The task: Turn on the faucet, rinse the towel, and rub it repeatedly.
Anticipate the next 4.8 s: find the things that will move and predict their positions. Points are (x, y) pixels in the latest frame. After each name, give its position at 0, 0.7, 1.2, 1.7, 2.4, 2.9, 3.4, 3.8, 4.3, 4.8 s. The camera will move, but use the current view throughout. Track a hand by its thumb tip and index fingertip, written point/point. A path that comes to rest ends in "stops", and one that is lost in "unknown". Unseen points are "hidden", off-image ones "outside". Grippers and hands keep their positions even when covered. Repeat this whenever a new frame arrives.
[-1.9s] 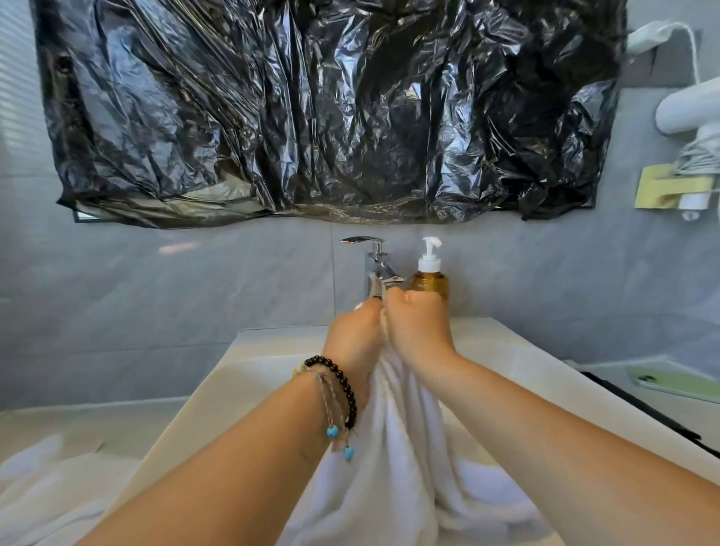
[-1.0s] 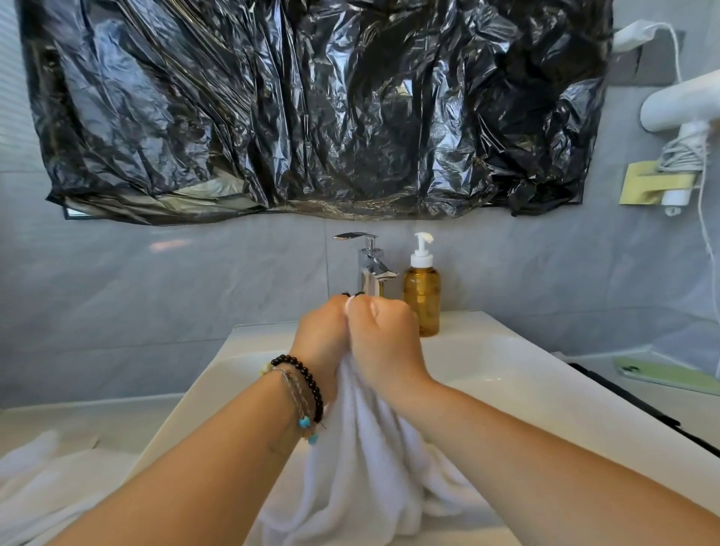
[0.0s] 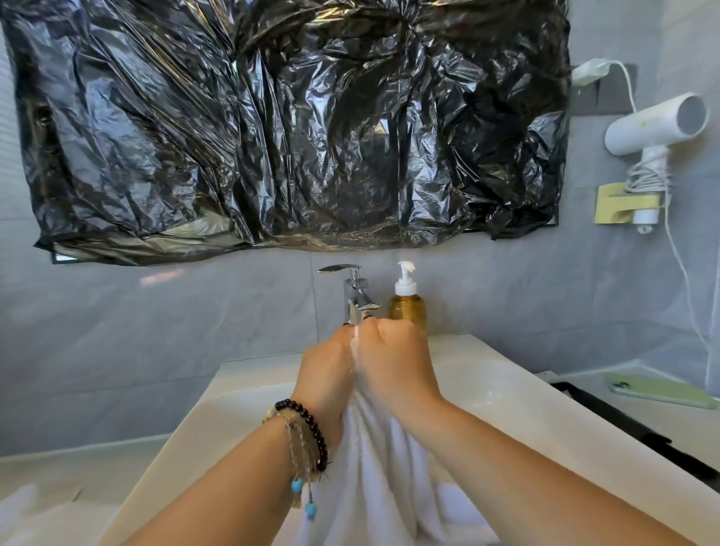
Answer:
white towel: (374, 473) (384, 472) (363, 492) (345, 489) (371, 410) (339, 424) (365, 409) (357, 422) (348, 473) (356, 475)
left hand: (361, 330)/(368, 346) (373, 334)/(383, 356) (351, 330)/(357, 350) (362, 328)/(357, 346) (346, 354)/(353, 333) (308, 282)/(311, 317) (370, 367)/(368, 359) (337, 312)/(349, 338) (348, 319)/(356, 330) (347, 324)/(350, 331)
right hand: (365, 316)/(368, 355) (383, 317)/(384, 342) (355, 331)/(366, 379) (338, 327)/(355, 371) (381, 307)/(369, 305) (316, 354)/(337, 365) (378, 289)/(407, 313) (388, 283)/(414, 323) (336, 311)/(343, 359) (342, 302)/(343, 343)

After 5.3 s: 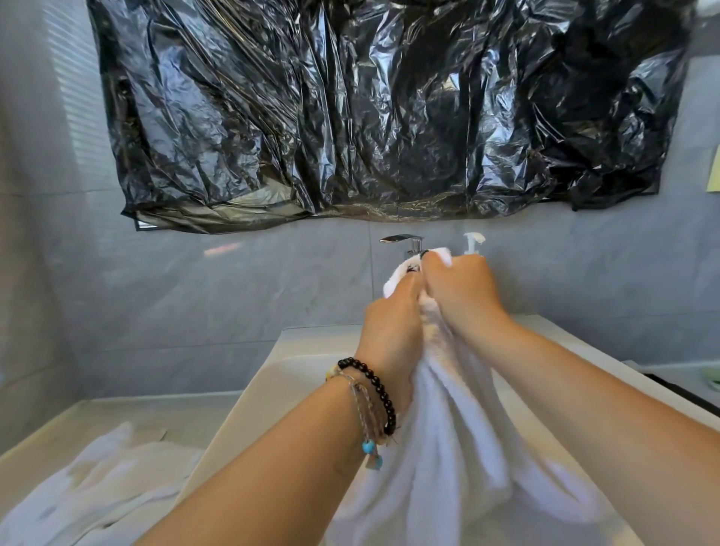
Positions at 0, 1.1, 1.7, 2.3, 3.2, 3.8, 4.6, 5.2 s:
white towel: (450, 417) (417, 453) (422, 478) (406, 500) (416, 469) (434, 457) (447, 424) (427, 428)
left hand: (428, 276)/(442, 288) (414, 294)/(427, 315) (424, 339)/(441, 350) (409, 368)/(414, 382) (399, 360)/(412, 364) (381, 324)/(403, 346) (422, 354)/(435, 353) (401, 304)/(403, 309)
right hand: (434, 244)/(432, 280) (414, 301)/(419, 341) (421, 326)/(414, 352) (390, 359)/(391, 411) (402, 331)/(400, 360) (401, 352)/(466, 391) (444, 330)/(443, 318) (423, 387)/(407, 360)

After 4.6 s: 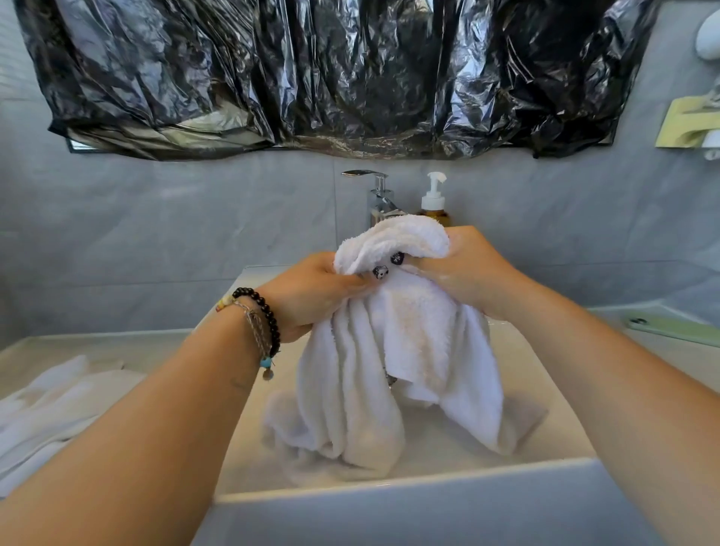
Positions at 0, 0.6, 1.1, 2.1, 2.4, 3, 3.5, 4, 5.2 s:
white towel: (394, 343) (375, 346) (404, 333) (365, 350) (370, 353) (347, 370) (368, 352) (370, 363) (373, 353)
left hand: (375, 282)/(387, 281) (356, 232)/(359, 238) (401, 307)/(423, 299) (335, 201)/(361, 226) (346, 209)/(377, 231) (337, 219)/(353, 240) (358, 207)/(383, 230) (358, 206)/(376, 239) (348, 251)/(362, 257)
right hand: (397, 259)/(396, 246) (373, 309)/(360, 286) (429, 218)/(432, 217) (351, 189)/(356, 226) (360, 194)/(365, 228) (333, 232)/(334, 263) (361, 206)/(361, 230) (362, 228)/(363, 246) (386, 275)/(382, 263)

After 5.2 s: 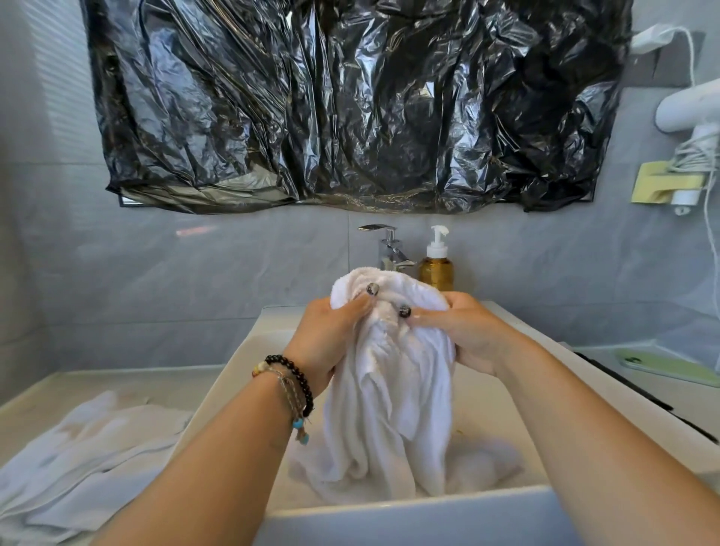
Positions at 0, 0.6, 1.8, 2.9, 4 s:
white towel: (390, 388) (381, 406) (381, 387) (394, 381) (385, 382)
left hand: (368, 298)/(380, 303) (358, 314)/(349, 342) (359, 283)/(368, 292) (360, 257)/(360, 278) (377, 289)/(379, 294)
right hand: (401, 319)/(397, 308) (397, 348)/(400, 343) (401, 296)/(411, 309) (403, 285)/(405, 297) (390, 303)/(387, 295)

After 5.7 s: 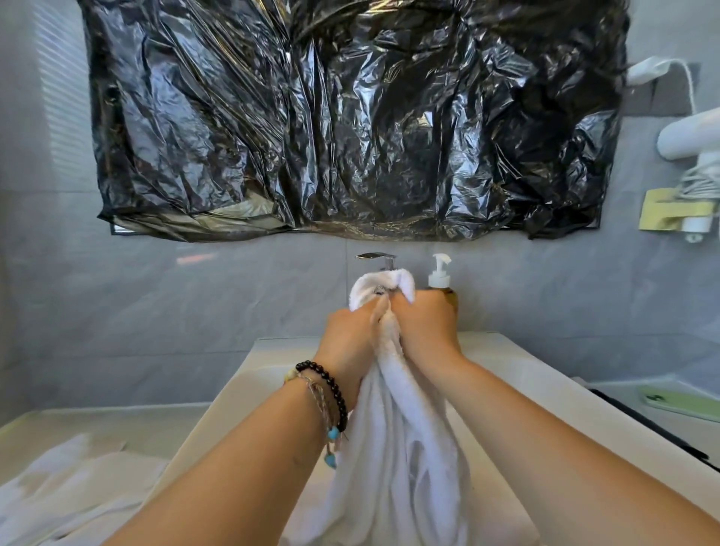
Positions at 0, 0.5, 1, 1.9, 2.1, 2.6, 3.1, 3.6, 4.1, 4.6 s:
white towel: (394, 433) (374, 439) (392, 426) (400, 428) (394, 432) (392, 434) (384, 441) (402, 421) (406, 436) (402, 414)
right hand: (394, 287)/(399, 316) (353, 309)/(363, 339) (381, 290)/(385, 321) (393, 298)/(389, 322) (379, 284)/(378, 313) (390, 289)/(395, 330) (365, 303)/(373, 344) (381, 273)/(390, 308) (398, 295)/(405, 326) (424, 301)/(412, 298)

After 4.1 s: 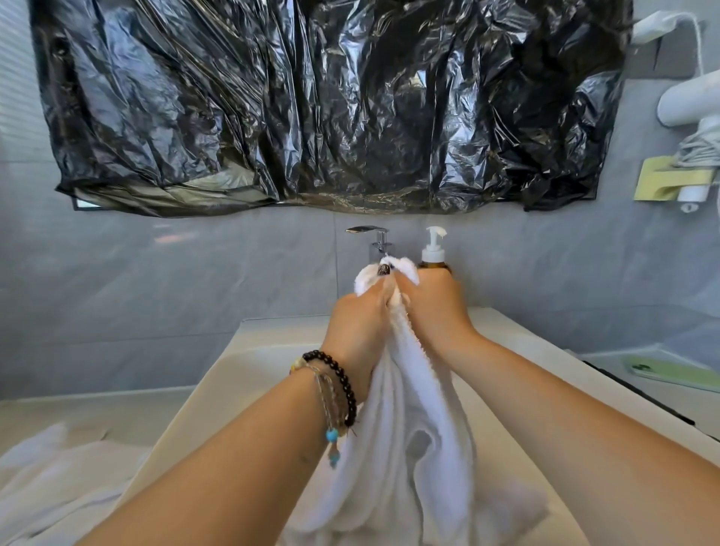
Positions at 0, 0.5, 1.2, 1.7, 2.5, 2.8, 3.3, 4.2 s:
white towel: (403, 417) (399, 394) (389, 414) (395, 414) (387, 411) (380, 401) (409, 399) (390, 420)
left hand: (397, 282)/(407, 299) (418, 315)/(413, 303) (399, 276)/(403, 295) (382, 255)/(389, 289) (351, 254)/(371, 280) (365, 259)/(366, 282) (410, 381)/(420, 354) (385, 326)/(385, 330)
right hand: (392, 271)/(400, 303) (421, 276)/(408, 273) (375, 248)/(390, 298) (382, 263)/(385, 299) (371, 248)/(372, 286) (358, 308)/(347, 314) (427, 300)/(419, 287) (395, 328)/(397, 323)

